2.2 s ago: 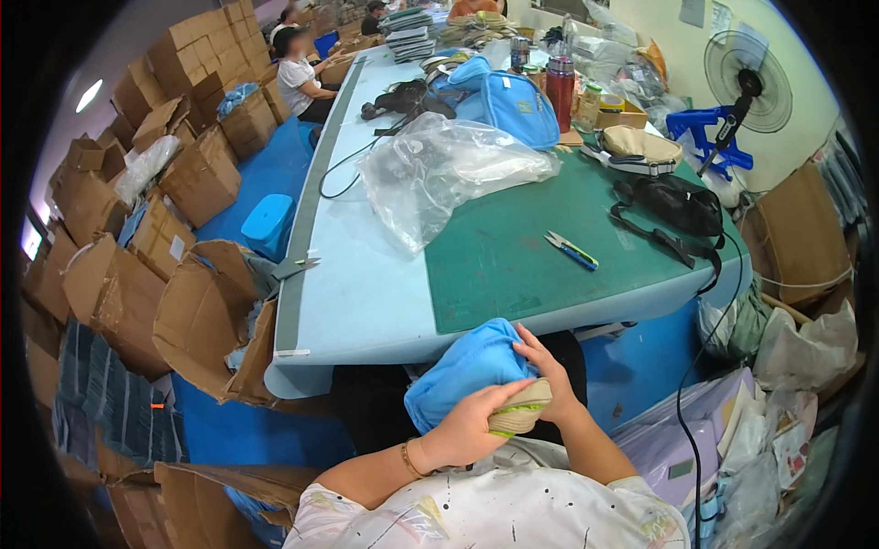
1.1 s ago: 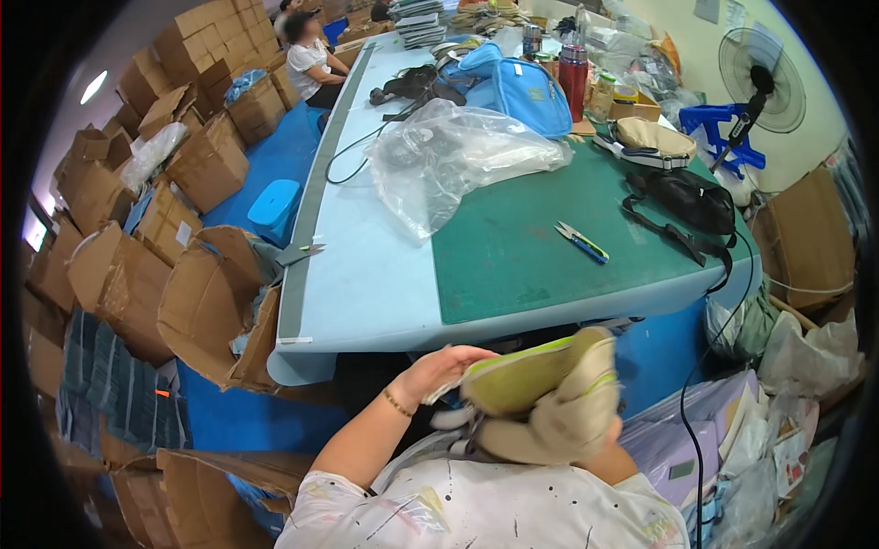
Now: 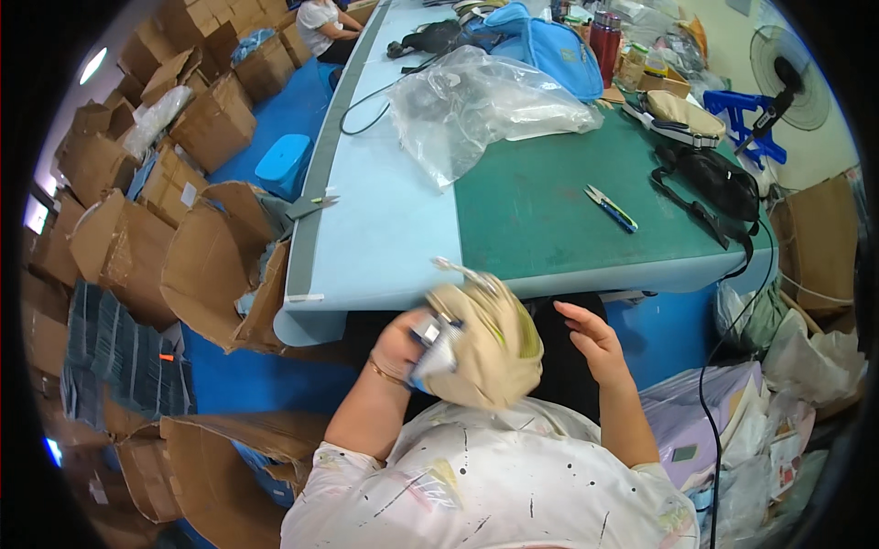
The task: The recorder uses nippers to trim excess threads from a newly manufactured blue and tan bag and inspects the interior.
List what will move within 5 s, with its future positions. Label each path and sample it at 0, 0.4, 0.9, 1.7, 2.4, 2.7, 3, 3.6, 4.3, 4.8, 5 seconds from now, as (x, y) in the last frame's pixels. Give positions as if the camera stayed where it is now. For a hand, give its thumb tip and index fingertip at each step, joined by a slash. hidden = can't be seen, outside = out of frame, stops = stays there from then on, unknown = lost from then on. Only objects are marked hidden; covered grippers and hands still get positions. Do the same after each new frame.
blue and tan bag: (481, 343) (530, 389) (541, 391) (509, 348) (486, 340) (470, 355) (466, 335) (429, 343) (461, 391) (474, 379) (464, 349)
left hand: (414, 329)/(459, 312) (491, 368)/(517, 381) (511, 415)/(531, 405) (591, 381)/(604, 352) (558, 406)/(577, 378) (571, 403)/(590, 377) (575, 397)/(594, 369) (565, 378)/(582, 349) (525, 376)/(543, 344) (510, 360)/(527, 328) (501, 350)/(518, 319)
right hand: (570, 340)/(561, 306) (571, 318)/(554, 338) (560, 318)/(553, 337) (506, 327)/(491, 334) (486, 335)/(472, 340) (472, 326)/(457, 329) (488, 332)/(474, 335) (489, 328)/(470, 331) (481, 327)/(469, 329) (498, 335)/(482, 332) (506, 334)/(494, 331)

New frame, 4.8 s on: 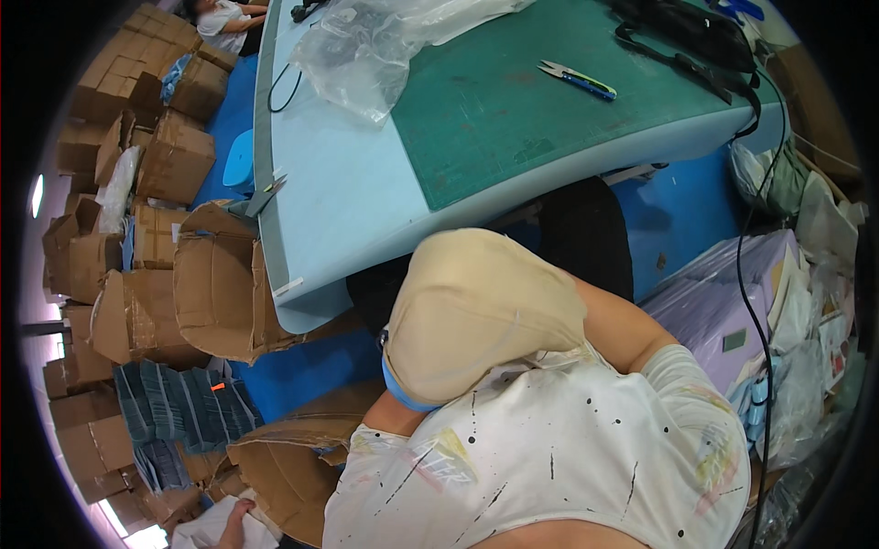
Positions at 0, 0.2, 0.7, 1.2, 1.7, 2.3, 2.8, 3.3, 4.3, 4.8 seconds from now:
blue and tan bag: (474, 313) (455, 282) (450, 268) (461, 259) (467, 263) (482, 293) (551, 228) (504, 255) (544, 231) (540, 227)
left hand: (487, 292)/(506, 244) (474, 283)/(493, 236) (472, 263)/(490, 216) (475, 266)/(481, 209) (510, 284)/(504, 216) (479, 290)/(497, 249) (406, 267)/(412, 264) (455, 273)/(439, 257) (496, 304)/(477, 281) (480, 302)/(483, 292)
right hand: (496, 252)/(479, 253) (506, 248)/(493, 247) (525, 263)/(505, 217) (545, 233)/(518, 218) (523, 216)/(492, 209) (549, 234)/(530, 237) (597, 216)/(597, 193) (533, 312)/(541, 295) (602, 192)/(573, 182) (606, 185)/(576, 176)

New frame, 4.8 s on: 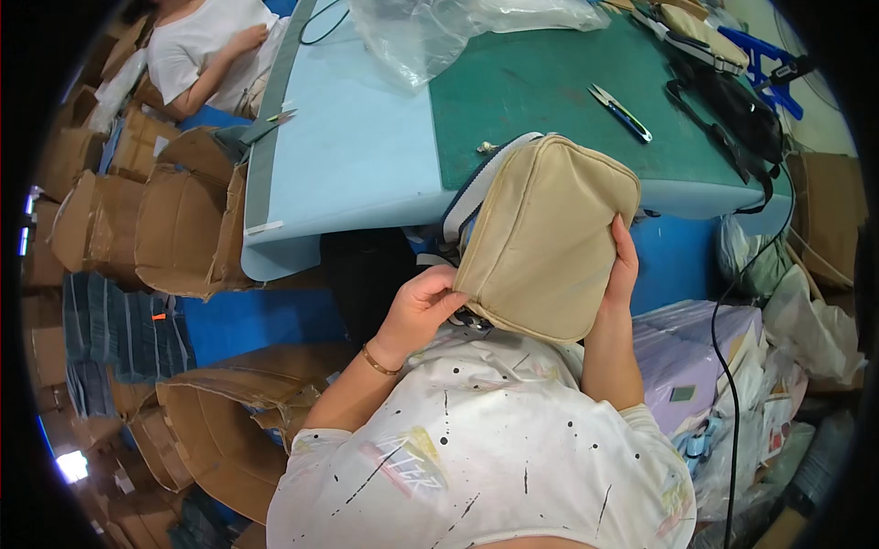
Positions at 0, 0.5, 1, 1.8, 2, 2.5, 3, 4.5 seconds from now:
blue and tan bag: (544, 237) (526, 250) (516, 256) (444, 278) (453, 236) (463, 293) (455, 280) (579, 274)
left hand: (464, 295)/(469, 285) (447, 288)/(468, 267) (449, 239)/(479, 227) (492, 232)/(472, 211) (493, 134)/(470, 143) (487, 209)/(481, 206) (421, 213)/(426, 194) (538, 218)/(543, 212)
right hand: (617, 218)/(590, 201) (591, 222)/(577, 201) (569, 226)/(561, 210) (494, 233)/(487, 197) (516, 198)/(507, 176) (514, 253)/(499, 248) (521, 244)/(507, 226) (620, 116)/(626, 100)

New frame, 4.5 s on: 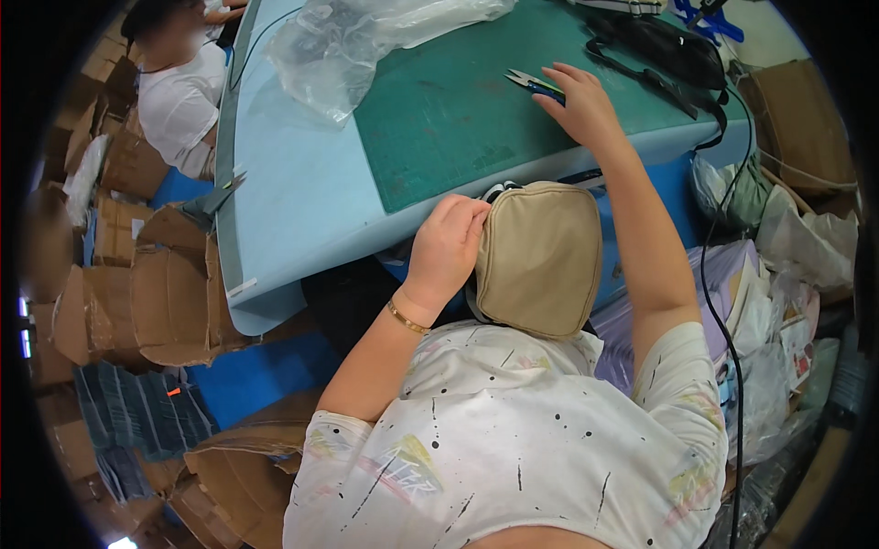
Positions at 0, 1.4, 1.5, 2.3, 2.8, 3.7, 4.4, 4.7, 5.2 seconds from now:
blue and tan bag: (536, 258) (545, 264) (545, 264) (553, 269) (556, 270) (563, 276) (556, 277) (556, 275) (555, 268)
blue and green thread nippers: (538, 86) (552, 214) (552, 214) (617, 203) (634, 211) (617, 240) (611, 250) (609, 246) (593, 252)
left hand: (482, 215)/(484, 208) (509, 216)/(506, 203) (508, 216)/(505, 203) (464, 289)/(475, 274) (497, 275)/(506, 274) (551, 268)/(548, 258) (534, 272)/(531, 268) (526, 265)/(523, 267) (524, 271)/(532, 276)
right hand: (544, 91)/(546, 73) (561, 228)/(566, 204) (562, 228)/(569, 203) (593, 217)/(609, 210) (611, 219)/(626, 218) (585, 245)/(606, 240) (580, 250)/(600, 246) (580, 247)/(600, 241) (583, 271)/(597, 239)

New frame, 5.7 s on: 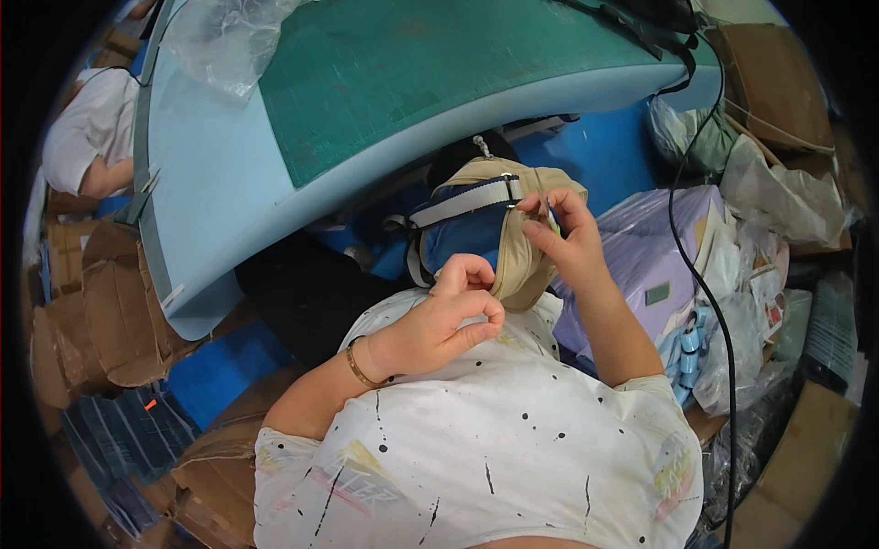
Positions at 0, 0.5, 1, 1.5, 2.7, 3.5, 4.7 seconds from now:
blue and tan bag: (501, 231) (501, 220) (509, 215) (504, 214) (477, 223) (469, 215) (406, 82)
blue and green thread nippers: (548, 213) (562, 210) (526, 252) (524, 254) (529, 200) (522, 209) (568, 118)
left hand: (495, 332)/(493, 329) (472, 270)/(473, 272) (469, 270)/(469, 270) (474, 275)/(475, 274) (498, 249)/(495, 225) (460, 190)/(460, 196) (516, 75)/(529, 95)
right hand: (523, 231)/(540, 209) (542, 226)/(557, 188) (525, 271)/(528, 230) (532, 270)/(534, 235) (503, 219)/(522, 212) (500, 204)/(519, 198) (540, 112)/(556, 107)

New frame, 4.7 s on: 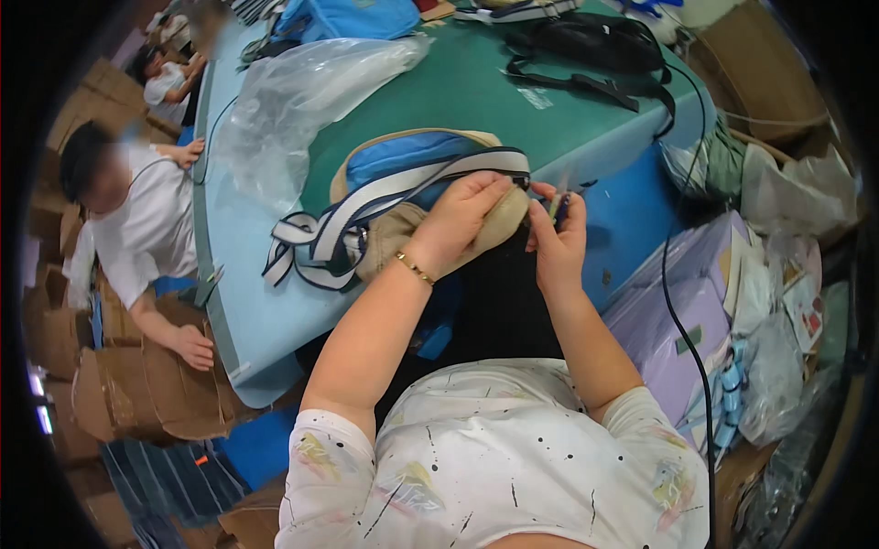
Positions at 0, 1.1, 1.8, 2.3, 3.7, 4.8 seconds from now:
blue and tan bag: (419, 199) (426, 198) (431, 191) (441, 184) (435, 213) (431, 210)
blue and green thread nippers: (559, 205) (573, 208) (566, 199) (589, 205) (563, 219) (566, 217)
left hand: (505, 178)/(520, 193) (509, 225)/(513, 216) (524, 227)/(528, 216) (534, 219)/(530, 209) (497, 220)/(511, 215) (521, 224)/(523, 219)
right hand: (533, 205)/(548, 195) (531, 214)/(554, 217) (536, 207)/(558, 199) (551, 211)/(572, 203) (555, 235)/(557, 196) (532, 222)/(550, 209)

